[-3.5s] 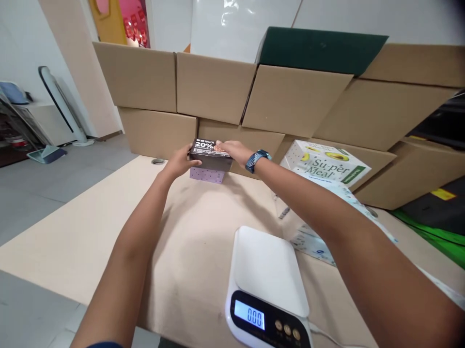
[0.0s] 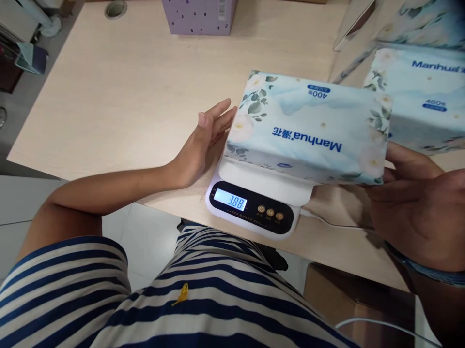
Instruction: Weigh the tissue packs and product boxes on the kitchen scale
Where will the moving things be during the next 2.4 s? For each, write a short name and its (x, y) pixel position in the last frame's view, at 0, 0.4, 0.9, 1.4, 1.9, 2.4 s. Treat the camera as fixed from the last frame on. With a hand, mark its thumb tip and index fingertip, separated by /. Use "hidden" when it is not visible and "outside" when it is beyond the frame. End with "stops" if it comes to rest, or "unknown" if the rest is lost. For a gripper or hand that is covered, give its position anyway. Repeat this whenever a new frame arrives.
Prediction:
light blue Manhua tissue pack: (309, 128) (311, 126) (307, 142) (307, 142) (256, 81) (185, 47)
left hand: (202, 96)/(238, 95) (200, 98)/(233, 98) (197, 106)/(227, 103) unknown
right hand: outside/(349, 137) outside/(357, 136) (442, 171)/(360, 137) (316, 205)/(358, 152) (280, 155)/(276, 95) (190, 74)/(181, 38)

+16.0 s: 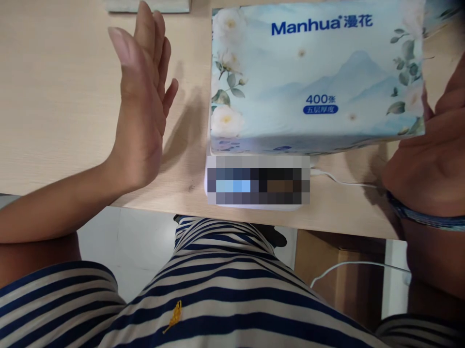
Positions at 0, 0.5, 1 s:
light blue Manhua tissue pack: (316, 77) (303, 86) hidden

